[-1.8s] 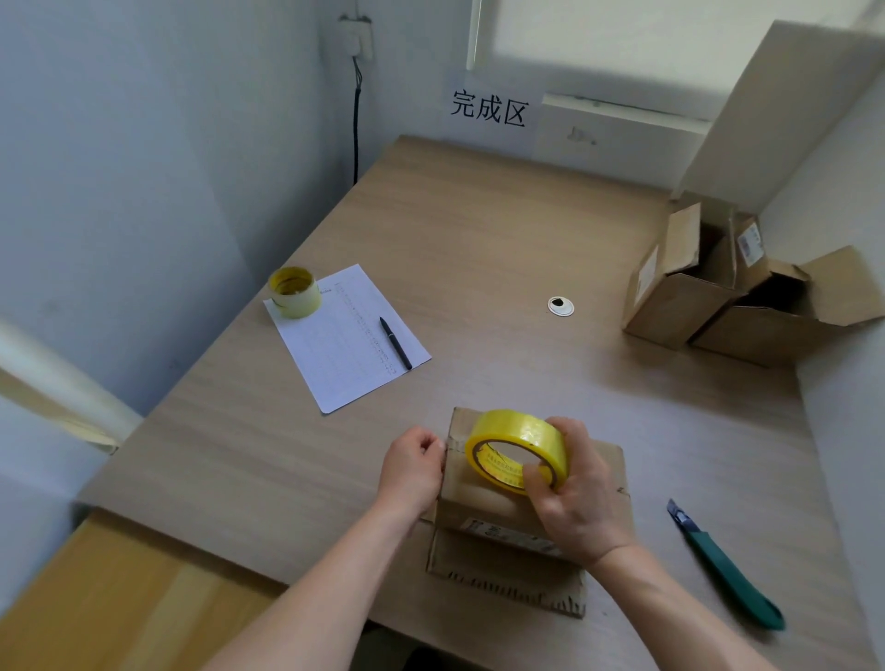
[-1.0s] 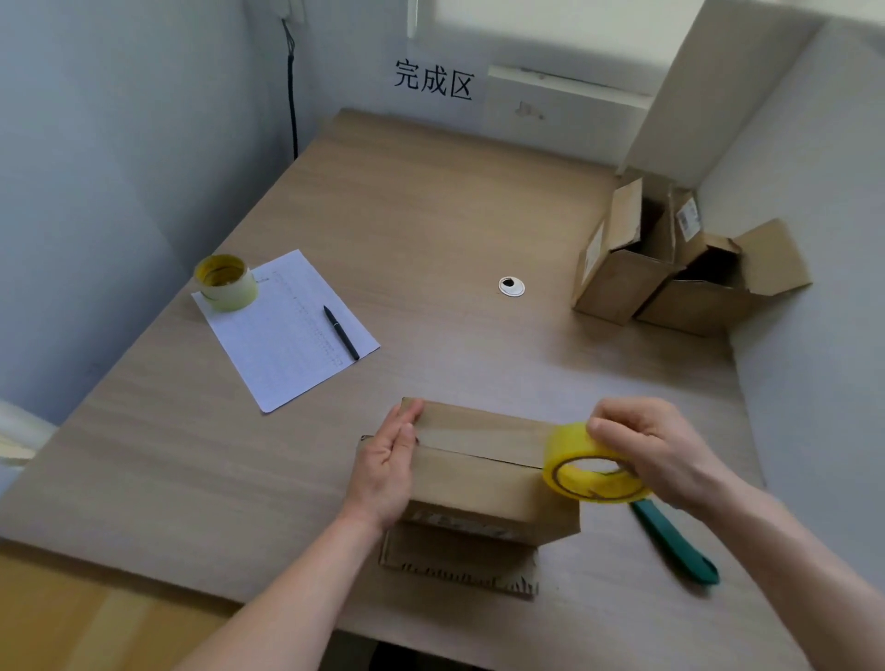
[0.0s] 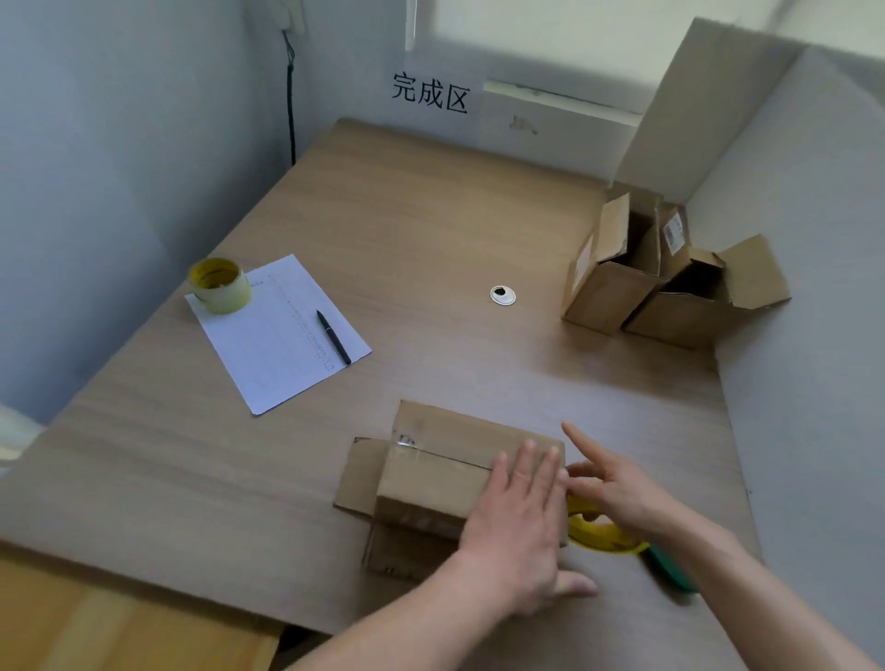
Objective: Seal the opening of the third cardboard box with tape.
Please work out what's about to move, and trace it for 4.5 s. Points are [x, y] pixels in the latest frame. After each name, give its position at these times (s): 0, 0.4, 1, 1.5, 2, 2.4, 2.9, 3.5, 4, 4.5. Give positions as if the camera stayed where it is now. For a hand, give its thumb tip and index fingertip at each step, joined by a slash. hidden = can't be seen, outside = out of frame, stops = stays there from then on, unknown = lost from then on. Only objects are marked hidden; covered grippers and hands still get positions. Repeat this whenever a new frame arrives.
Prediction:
brown cardboard box: [463, 484] [454, 481] [511, 452] [508, 430] [520, 414] stops
narrow yellow tape roll: [606, 526] [571, 549] [499, 580] [471, 568] [472, 551] [472, 549] [470, 550] [477, 578] [535, 530] [543, 545]
green utility knife: [669, 566] [669, 566] [669, 566] [669, 566] [669, 566] [651, 532] [555, 531] [630, 560] [641, 570] [641, 570]
left hand: [593, 576]/[559, 464] [398, 405]/[384, 378] [487, 396]/[458, 367] [482, 528]/[468, 497] [488, 493]/[483, 503] [488, 489]/[484, 494] [486, 492]/[482, 506] [499, 533]/[507, 528] [547, 513]/[568, 508] [525, 524]/[530, 477]
right hand: [558, 478]/[563, 417] [531, 489]/[533, 442] [512, 503]/[525, 436] [507, 466]/[524, 410] [618, 499]/[645, 463] [647, 554]/[643, 522] [550, 546]/[543, 512] [624, 581]/[626, 550] [527, 532]/[547, 482] [537, 511]/[527, 513]

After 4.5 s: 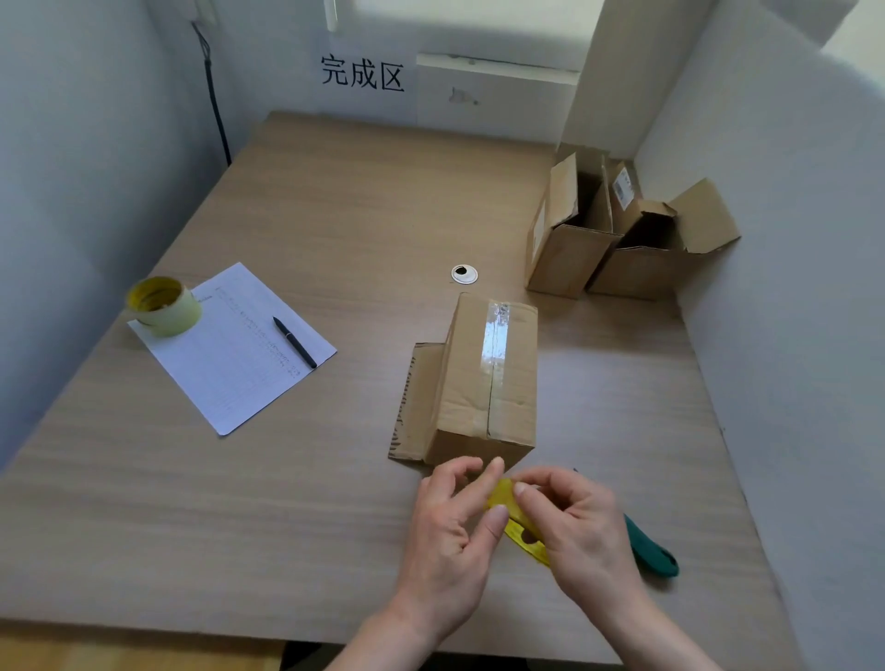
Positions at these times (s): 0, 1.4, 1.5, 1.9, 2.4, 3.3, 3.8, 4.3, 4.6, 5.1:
narrow yellow tape roll: [526, 520] [552, 450] [552, 449] [538, 457] [538, 444] [586, 388] [572, 396] stops
green utility knife: [636, 540] [636, 540] [636, 540] [636, 540] [636, 540] [636, 540] [636, 540] [590, 492] [581, 480] [642, 510]
left hand: [505, 503]/[505, 455] [436, 419]/[438, 435] [438, 417]/[438, 434] [460, 412]/[457, 367] [481, 430]/[482, 390] [582, 431]/[570, 379] [551, 415]/[552, 396] [562, 415]/[558, 396] stops
right hand: [516, 487]/[506, 492] [528, 433]/[539, 398] [525, 432]/[540, 400] [510, 430]/[526, 381] [504, 451]/[501, 401] [568, 405]/[572, 404] [608, 499]/[625, 462] [571, 511]/[570, 472] [564, 501]/[556, 468] [602, 475]/[626, 445]

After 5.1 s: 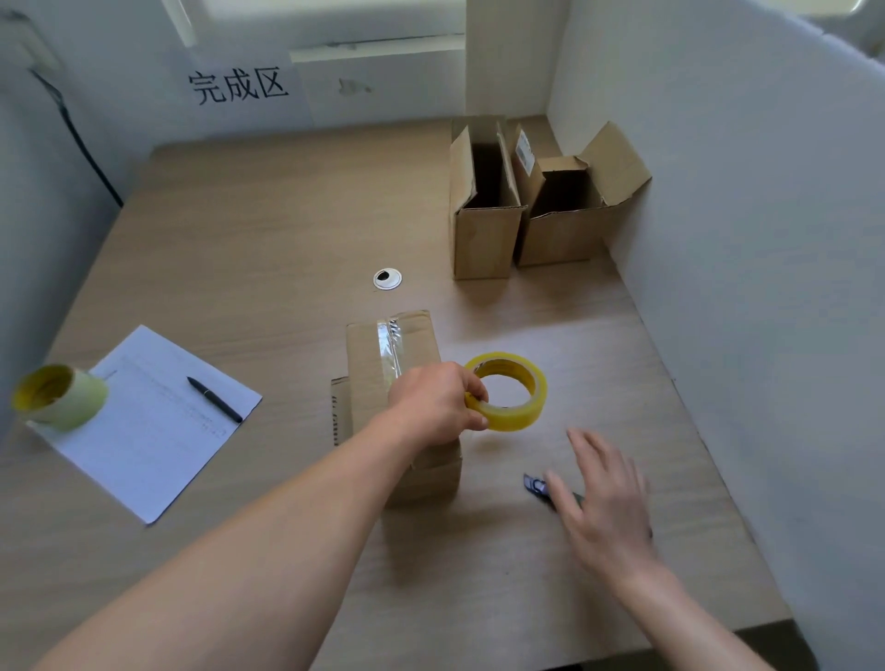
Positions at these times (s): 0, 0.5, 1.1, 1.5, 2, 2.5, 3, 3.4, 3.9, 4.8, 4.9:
brown cardboard box: [397, 404] [397, 404] [393, 407] [392, 406] [398, 401] [416, 393] [384, 384] [371, 370] stops
narrow yellow tape roll: [505, 392] [479, 413] [512, 366] [462, 405] [467, 417] [546, 398] [502, 419] [451, 505] [428, 524] [456, 380] [451, 379]
left hand: [492, 417]/[485, 396] [484, 424]/[484, 401] [451, 416]/[458, 397] [396, 425]/[340, 397] [405, 418]/[362, 384] [371, 425]/[389, 379] [396, 438]/[409, 354] [439, 495]/[440, 465] [411, 504]/[410, 491] [340, 433]/[342, 439] [340, 433]/[341, 438]
right hand: [549, 471]/[569, 431] [470, 431]/[453, 384] [509, 378]/[512, 379] [465, 396]/[460, 399] [466, 408]/[461, 412] [559, 367]/[554, 368] [497, 389]/[491, 395] [440, 484]/[424, 487] [415, 510]/[395, 520] [432, 394]/[412, 346] [427, 393]/[407, 349]

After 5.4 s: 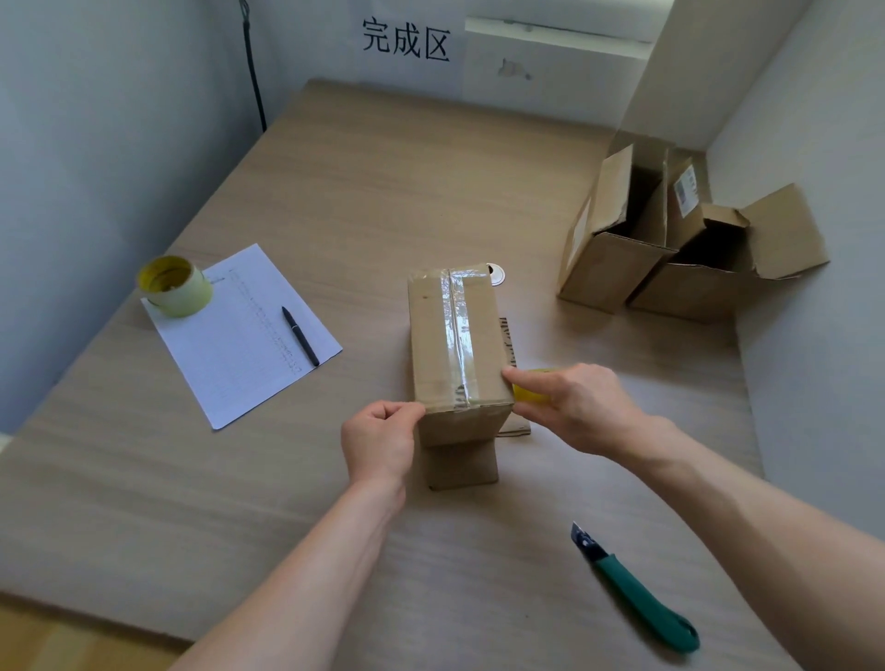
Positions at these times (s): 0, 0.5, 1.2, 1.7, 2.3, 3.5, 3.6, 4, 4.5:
narrow yellow tape roll: [532, 394] [527, 389] [535, 398] [543, 423] [570, 392] [580, 394] [581, 393] [578, 396] [544, 412]
green utility knife: [636, 592] [636, 592] [636, 592] [636, 592] [636, 592] [555, 487] [550, 483] [618, 534] [638, 566]
left hand: [420, 407]/[417, 416] [490, 404]/[495, 354] [492, 373]/[489, 348] [496, 416]/[513, 374] [541, 433]/[553, 386] [548, 415]/[550, 396] stops
right hand: [511, 401]/[499, 364] [506, 399]/[497, 363] [509, 418]/[499, 356] [547, 445]/[530, 420] [545, 410]/[543, 402] [540, 493]/[540, 456] [536, 483]/[534, 448] [591, 506]/[611, 480] [535, 421]/[527, 384]

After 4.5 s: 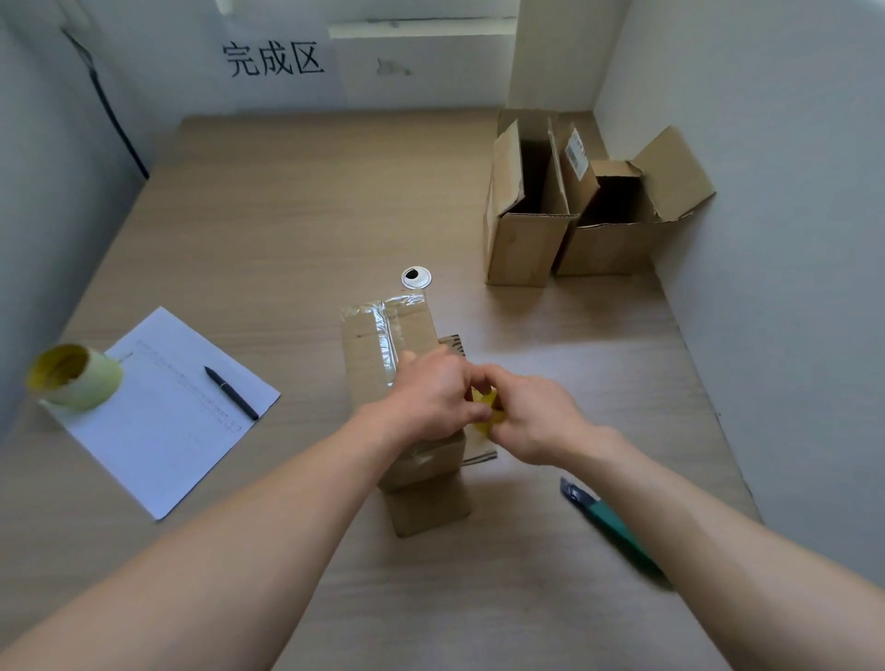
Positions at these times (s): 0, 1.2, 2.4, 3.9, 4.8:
brown cardboard box: [401, 393] [379, 396] [400, 388] [394, 387] [423, 383]
narrow yellow tape roll: [488, 408] [506, 380] [506, 433] [550, 542] [550, 542]
left hand: [494, 405]/[490, 389] [423, 357]/[423, 336] [434, 457]/[394, 379] [428, 444]/[393, 377] [443, 458]/[410, 383]
right hand: [485, 418]/[468, 382] [491, 383]/[487, 386] [496, 432]/[498, 429] [427, 387]/[433, 353] [376, 282]/[394, 304]

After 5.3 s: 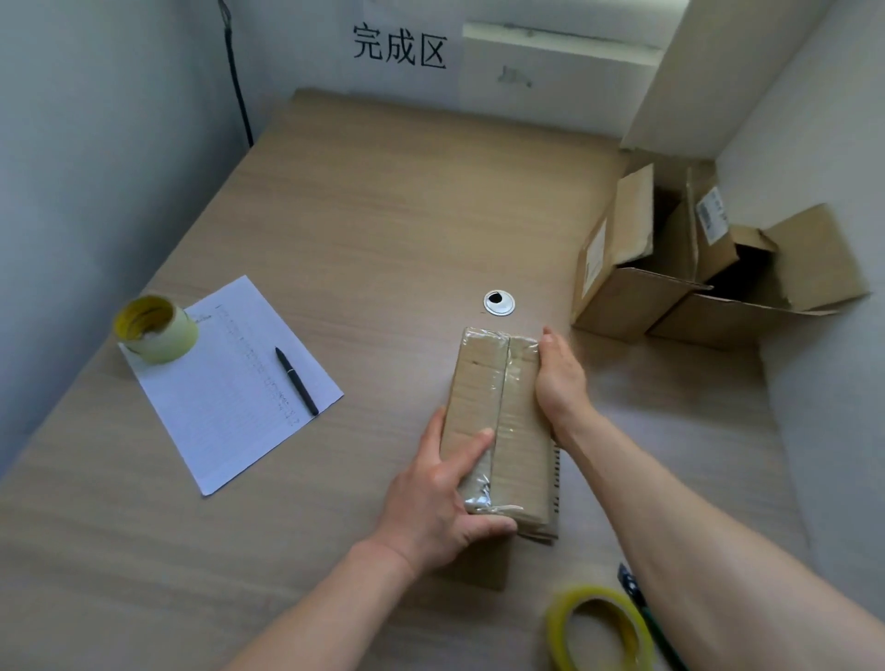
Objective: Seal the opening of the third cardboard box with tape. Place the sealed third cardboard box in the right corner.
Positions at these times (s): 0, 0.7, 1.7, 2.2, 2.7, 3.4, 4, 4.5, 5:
brown cardboard box: [499, 436] [499, 443] [490, 442] [508, 340] [481, 454] [483, 331] [547, 242] [564, 244] [564, 244]
left hand: [513, 530]/[492, 428] [504, 528]/[482, 420] [491, 320]/[471, 335] [427, 383]/[453, 349] [503, 486]/[437, 451] [484, 348]/[450, 346] [509, 220]/[508, 204] [509, 241]/[502, 233] [390, 360]/[370, 324]
right hand: [546, 338]/[545, 327] [506, 480]/[535, 416] [530, 467]/[535, 416] [620, 333]/[536, 354] [512, 448]/[517, 455] [543, 311]/[569, 335] [587, 236]/[604, 186] [598, 242]/[588, 221] [454, 341]/[449, 321]

